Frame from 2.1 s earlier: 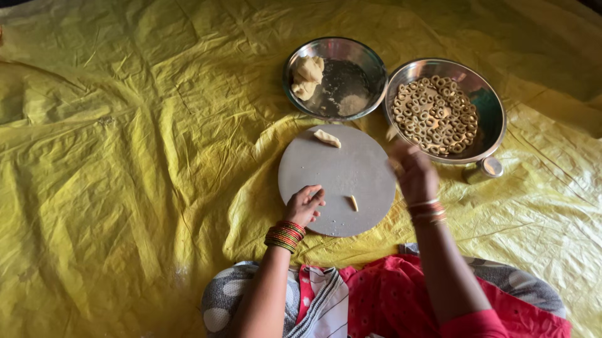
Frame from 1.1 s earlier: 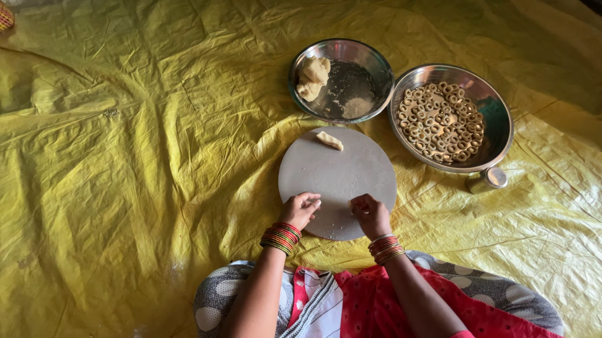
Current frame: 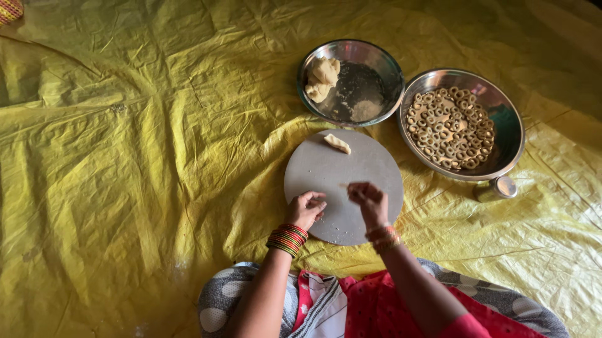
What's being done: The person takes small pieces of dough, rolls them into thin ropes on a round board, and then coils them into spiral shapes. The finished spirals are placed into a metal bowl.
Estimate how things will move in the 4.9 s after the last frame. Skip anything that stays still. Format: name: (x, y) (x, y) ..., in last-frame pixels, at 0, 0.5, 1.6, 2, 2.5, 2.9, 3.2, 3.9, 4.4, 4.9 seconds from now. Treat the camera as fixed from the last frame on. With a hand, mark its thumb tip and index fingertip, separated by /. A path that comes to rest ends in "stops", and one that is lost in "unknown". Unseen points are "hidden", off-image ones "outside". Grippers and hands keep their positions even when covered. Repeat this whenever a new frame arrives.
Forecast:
small dough lump: (338, 144) (334, 149) (325, 214) (329, 211) (329, 208) (328, 208) (294, 185) (329, 206) (350, 156) (343, 148)
dough piece / thin rope: hidden hidden hidden hidden hidden hidden (375, 195) (362, 203) stops
left hand: (325, 205)/(325, 200) (324, 196)/(325, 194) (334, 215)/(337, 204) (334, 211)/(336, 205) (334, 207)/(335, 201) (332, 205)/(334, 201) (293, 178)/(292, 175) (330, 195)/(322, 182) (308, 184)/(294, 173) (310, 189)/(309, 184)
right hand: (353, 190)/(352, 188) (342, 154)/(342, 144) (332, 235)/(333, 213) (339, 219)/(335, 208) (343, 211)/(340, 205) (347, 208)/(344, 204) (374, 195)/(373, 187) (329, 215)/(330, 194) (358, 158)/(359, 146) (357, 205)/(361, 196)

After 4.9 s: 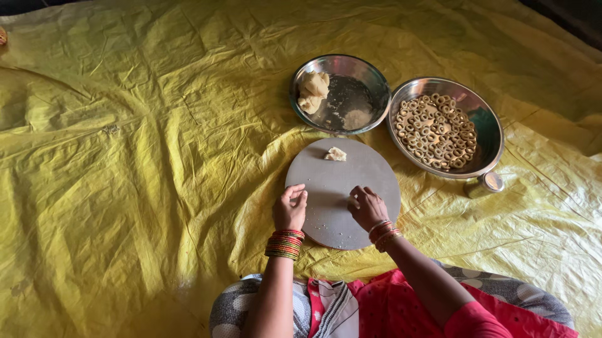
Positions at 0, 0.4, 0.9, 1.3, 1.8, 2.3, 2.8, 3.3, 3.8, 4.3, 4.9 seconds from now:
right hand: (349, 204)/(352, 196) (357, 198)/(366, 189) (313, 211)/(329, 178) (304, 234)/(316, 197) (302, 236)/(303, 202) (305, 229)/(309, 195) (304, 225)/(308, 192) (302, 227)/(305, 195) (305, 224)/(310, 190) (359, 169)/(375, 154) (340, 177)/(360, 149)

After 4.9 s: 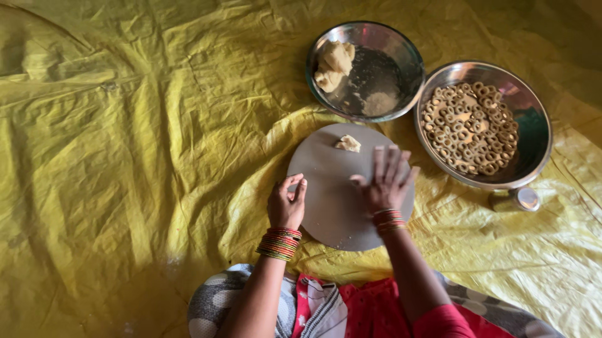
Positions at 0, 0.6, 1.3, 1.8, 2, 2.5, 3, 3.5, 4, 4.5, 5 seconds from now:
dough piece / thin rope: (369, 200) (372, 199) (370, 215) hidden hidden hidden hidden hidden hidden hidden hidden
left hand: (304, 180)/(301, 176) (307, 183)/(305, 179) (310, 191)/(309, 192) (313, 190)/(312, 188) (312, 190)/(311, 188) (312, 188)/(310, 186) (307, 186)/(306, 186) (310, 187)/(308, 188) (312, 188)/(310, 189) (309, 187)/(307, 187) (307, 186)/(306, 187)
right hand: (352, 175)/(381, 147) (369, 173)/(396, 148) (368, 224)/(386, 225) (320, 197)/(340, 164) (348, 176)/(376, 149) (343, 182)/(368, 154) (334, 188)/(356, 158) (354, 184)/(380, 156) (347, 186)/(373, 159) (343, 186)/(369, 159) (341, 189)/(365, 163)

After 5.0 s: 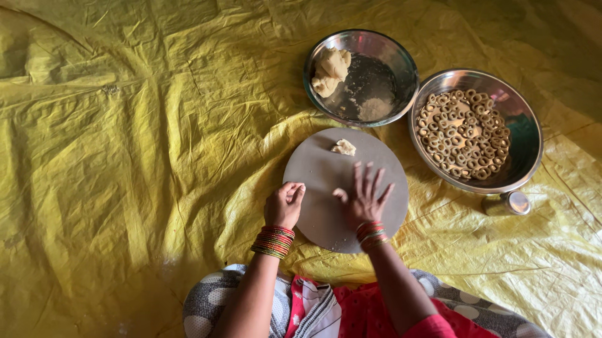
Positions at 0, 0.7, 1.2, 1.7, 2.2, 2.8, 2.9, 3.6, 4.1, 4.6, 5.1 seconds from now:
dough piece / thin rope: hidden (350, 206) (352, 230) (352, 220) (353, 209) (352, 210) (352, 209) (349, 205) (348, 204) (355, 202) (348, 206)
right hand: (336, 190)/(360, 164) (342, 192)/(369, 167) (379, 180)/(406, 161) (337, 209)/(362, 178) (345, 192)/(379, 166) (345, 191)/(375, 166) (319, 221)/(342, 188) (338, 192)/(368, 161) (338, 193)/(367, 164) (353, 192)/(373, 163) (333, 200)/(357, 166)

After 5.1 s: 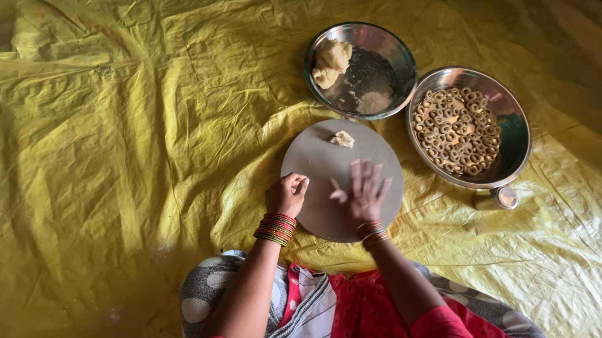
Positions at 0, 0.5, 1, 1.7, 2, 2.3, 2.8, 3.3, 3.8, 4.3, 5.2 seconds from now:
dough piece / thin rope: (344, 198) (361, 194) (352, 193) (340, 203) (333, 208) stops
left hand: (308, 179)/(304, 181) (306, 179)/(303, 181) (306, 180)/(303, 182) (307, 180)/(303, 182) (308, 178)/(305, 181) (310, 176)/(307, 177) (308, 173)/(307, 174) (309, 171)/(308, 173) (304, 169)/(303, 169) (294, 162)/(295, 161) (299, 163)/(298, 163)
right hand: (330, 192)/(355, 160) (373, 171)/(404, 151) (348, 182)/(380, 160) (337, 191)/(351, 166) (348, 174)/(377, 153) (314, 199)/(327, 167) (316, 194)/(325, 164) (325, 168)/(341, 142) (314, 189)/(322, 160) (330, 145)/(355, 121) (317, 161)/(322, 135)

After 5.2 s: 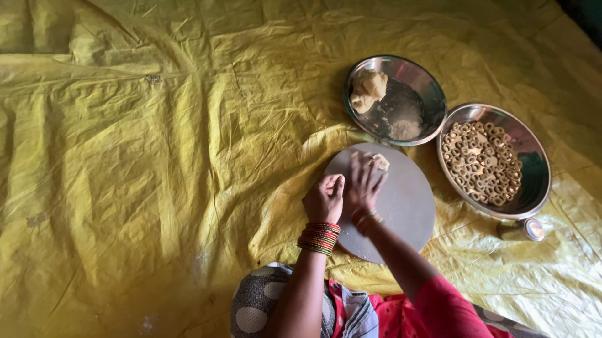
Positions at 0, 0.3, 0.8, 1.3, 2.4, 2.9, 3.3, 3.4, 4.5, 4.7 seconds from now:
right hand: (347, 178)/(356, 153) (351, 180)/(352, 152) (353, 172)/(374, 145) (344, 183)/(363, 155) (342, 193)/(343, 166) (338, 198)/(349, 167) (355, 176)/(380, 152) (347, 185)/(370, 159) (330, 220)/(344, 188) (351, 189)/(372, 164)

